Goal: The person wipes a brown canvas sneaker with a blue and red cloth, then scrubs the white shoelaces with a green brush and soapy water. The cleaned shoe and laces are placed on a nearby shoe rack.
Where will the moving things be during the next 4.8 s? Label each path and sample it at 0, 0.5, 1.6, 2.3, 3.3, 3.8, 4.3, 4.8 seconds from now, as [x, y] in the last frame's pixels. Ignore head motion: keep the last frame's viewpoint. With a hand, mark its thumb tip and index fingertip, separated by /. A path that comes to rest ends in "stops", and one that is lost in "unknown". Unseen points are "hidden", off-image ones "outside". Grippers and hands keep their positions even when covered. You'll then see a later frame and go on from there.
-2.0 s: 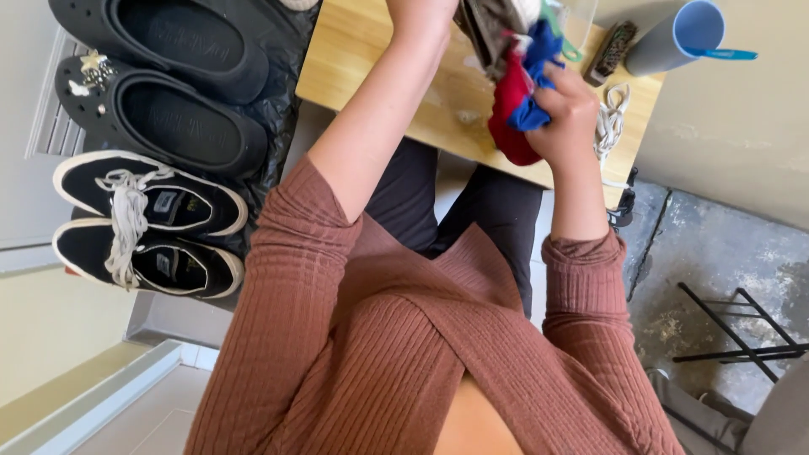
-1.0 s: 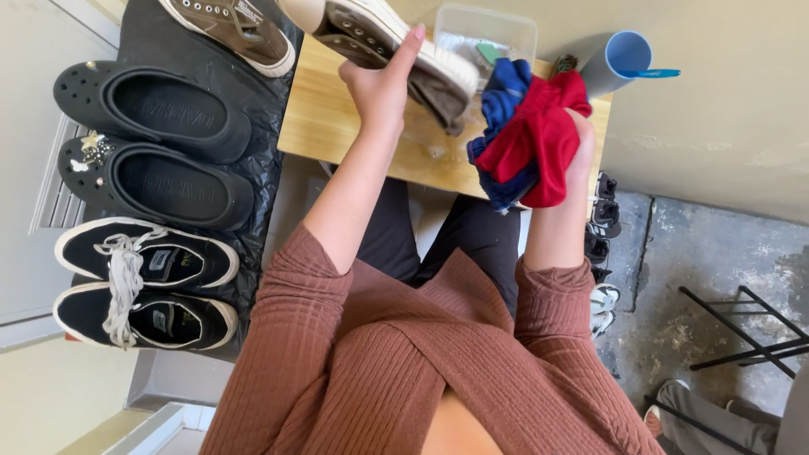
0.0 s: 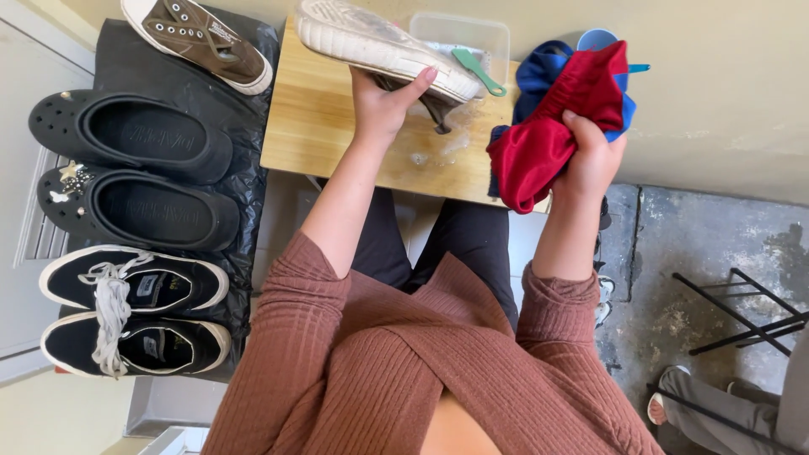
brown canvas sneaker: [389, 53] [345, 48] [304, 119] [315, 89] [306, 109] [281, 112] [114, 58] [153, 76]
blue and red cloth: [556, 124] [538, 130] [414, 124] [307, 116] [433, 122] [448, 123] [473, 125] [455, 128]
left hand: [431, 73]/[387, 35] [372, 74]/[304, 28] [355, 193]/[317, 157] [349, 178]/[310, 164] [352, 172]/[326, 152] [289, 136]/[278, 125] [147, 57]/[129, 51] [220, 83]/[208, 77]
right hand: [570, 117]/[590, 95] [545, 125]/[559, 115] [407, 100]/[419, 79] [318, 155]/[322, 136] [443, 126]/[455, 116] [434, 131]/[443, 118] [471, 125]/[475, 110] [486, 133]/[487, 116]

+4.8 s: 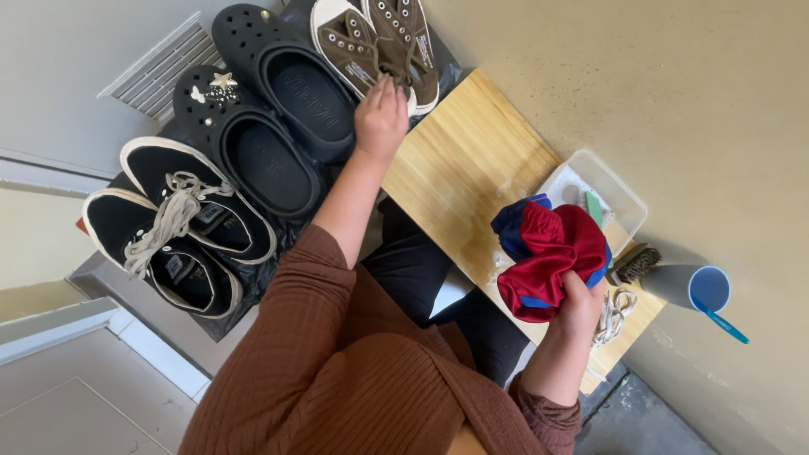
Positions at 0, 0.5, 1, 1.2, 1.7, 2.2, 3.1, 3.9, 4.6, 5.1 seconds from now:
brown canvas sneaker: [355, 53] [342, 49] [395, 67] stops
blue and red cloth: [551, 255] [541, 249] [542, 252] [479, 227] [454, 192] [464, 203] [483, 228] [484, 183] [484, 125] [504, 120]
left hand: [398, 89]/[392, 78] [415, 108]/[403, 62] [416, 90]/[421, 46] [429, 141]/[429, 117] [428, 213]/[448, 157] [422, 204]/[433, 197] [454, 253]/[475, 228] [449, 188]/[468, 166] [450, 118]/[469, 99] [437, 175]/[460, 159]
right hand: [575, 281]/[585, 268] [525, 231]/[534, 213] [554, 268]/[565, 250] [500, 229]/[508, 212] [457, 206]/[456, 179] [444, 257]/[461, 220] [512, 277]/[496, 267] [477, 231]/[493, 203] [474, 151]/[482, 140] [559, 279]/[568, 272]

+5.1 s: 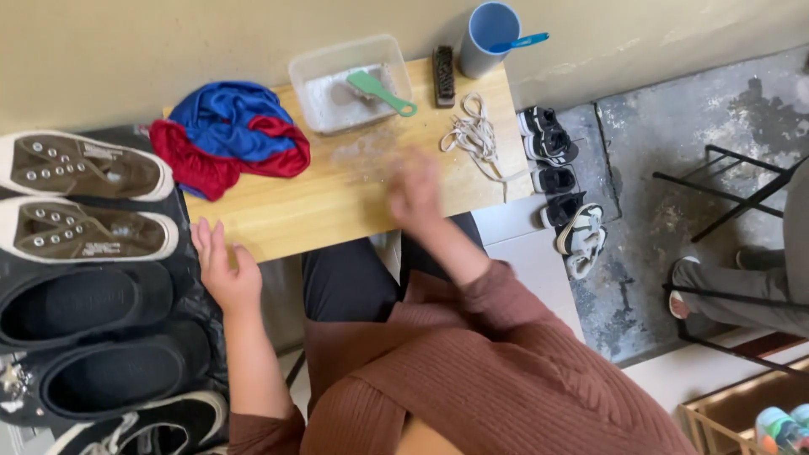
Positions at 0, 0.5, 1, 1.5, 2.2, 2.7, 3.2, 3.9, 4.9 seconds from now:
white shoelace: [473, 136] [470, 131] [482, 136] [476, 132] [476, 127] [316, 183] [300, 190] [288, 194] [271, 218]
white shoelace: [473, 136] [470, 132] [482, 138] [476, 135] [474, 131] [306, 203] [282, 205] [263, 221] [214, 286]
left hand: [230, 247]/[218, 222] [265, 261]/[264, 247] [338, 249]/[344, 238] [306, 263]/[309, 252] [302, 264]/[306, 252] [325, 196]/[321, 164] [274, 179]/[270, 152] [283, 182]/[274, 169] [224, 215]/[229, 214]
right hand: [397, 188]/[393, 179] [480, 148]/[478, 147] [498, 152]/[496, 133] [481, 138]/[484, 134] [489, 139]/[487, 134] [342, 185]/[332, 182] [348, 168]/[349, 174] [342, 174]/[333, 172] [356, 137]/[349, 152]

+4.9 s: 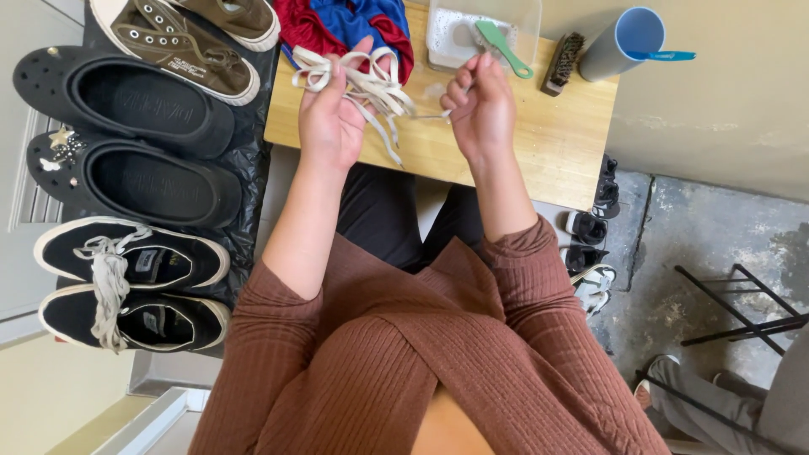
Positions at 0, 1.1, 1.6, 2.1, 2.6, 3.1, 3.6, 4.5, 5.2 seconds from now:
white shoelace: [377, 91] [340, 97] [422, 74] [478, 49] [461, 50] [457, 102] [397, 138] [443, 141] [453, 140]
white shoelace: [354, 82] [309, 100] [388, 102] stops
left hand: [339, 67]/[345, 67] [303, 91]/[301, 85] [433, 114]/[367, 23] [372, 69]/[375, 81] [443, 36]/[430, 54] [342, 106]/[345, 124] [400, 100]/[417, 109] [404, 140]/[406, 132] [400, 138]/[417, 125]
right hand: [485, 57]/[471, 68] [429, 44]/[425, 53] outside/[444, 21] outside/[645, 8] [467, 58]/[460, 53] [638, 43]/[615, 59] [422, 130]/[403, 112] [479, 154]/[468, 142] [489, 155]/[490, 138]

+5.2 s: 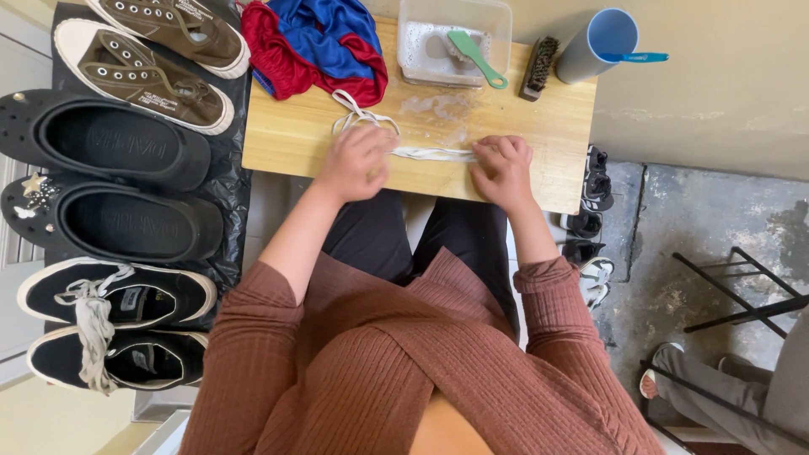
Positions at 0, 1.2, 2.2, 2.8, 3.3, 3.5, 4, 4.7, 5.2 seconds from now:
white shoelace: [432, 154] [416, 168] [416, 168] [416, 168] [416, 168] [416, 168] [416, 168] [416, 168] [425, 155]
white shoelace: [359, 115] [278, 90] [306, 210] [370, 151] [434, 137] [426, 151] [387, 242] [402, 203] [425, 153]
left hand: [379, 156]/[395, 142] [273, 80]/[264, 81] [335, 177]/[315, 146] [299, 159]/[291, 162] [296, 195]/[310, 207] [311, 188]/[323, 175] [402, 189]/[414, 194] [374, 189]/[390, 172] [380, 154]/[392, 148]
right hand: [472, 166]/[471, 148] [420, 154]/[420, 138] [381, 182]/[377, 146] [482, 104]/[485, 111] [581, 51]/[583, 59] [567, 95]/[582, 97] [410, 242]/[401, 225] [439, 203]/[427, 192] [468, 155]/[461, 157]

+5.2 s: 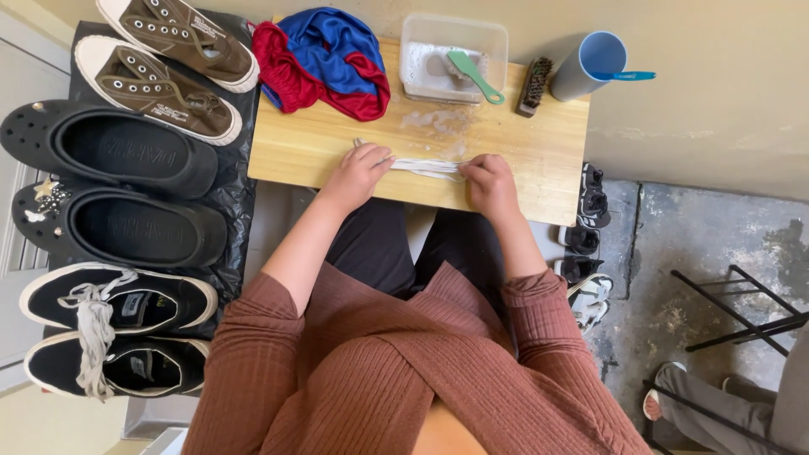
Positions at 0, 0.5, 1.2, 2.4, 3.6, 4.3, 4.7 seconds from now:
white shoelace: [426, 167] [425, 172] [428, 171] [431, 172] [443, 169] [415, 183] [428, 210]
white shoelace: [426, 164] [425, 171] [427, 170] [430, 172] [442, 168] [414, 181] [426, 207]
left hand: [383, 166]/[394, 161] [379, 169]/[384, 165] [371, 172]/[381, 164] [377, 168]/[381, 166] [392, 184]/[387, 181] [408, 193]/[412, 187] [414, 193]/[422, 190]
right hand: [468, 168]/[461, 170] [467, 179]/[464, 178] [480, 172]/[474, 176] [489, 182]/[490, 178] [494, 168]/[496, 161] [395, 245]/[394, 213] [424, 224]/[428, 157]

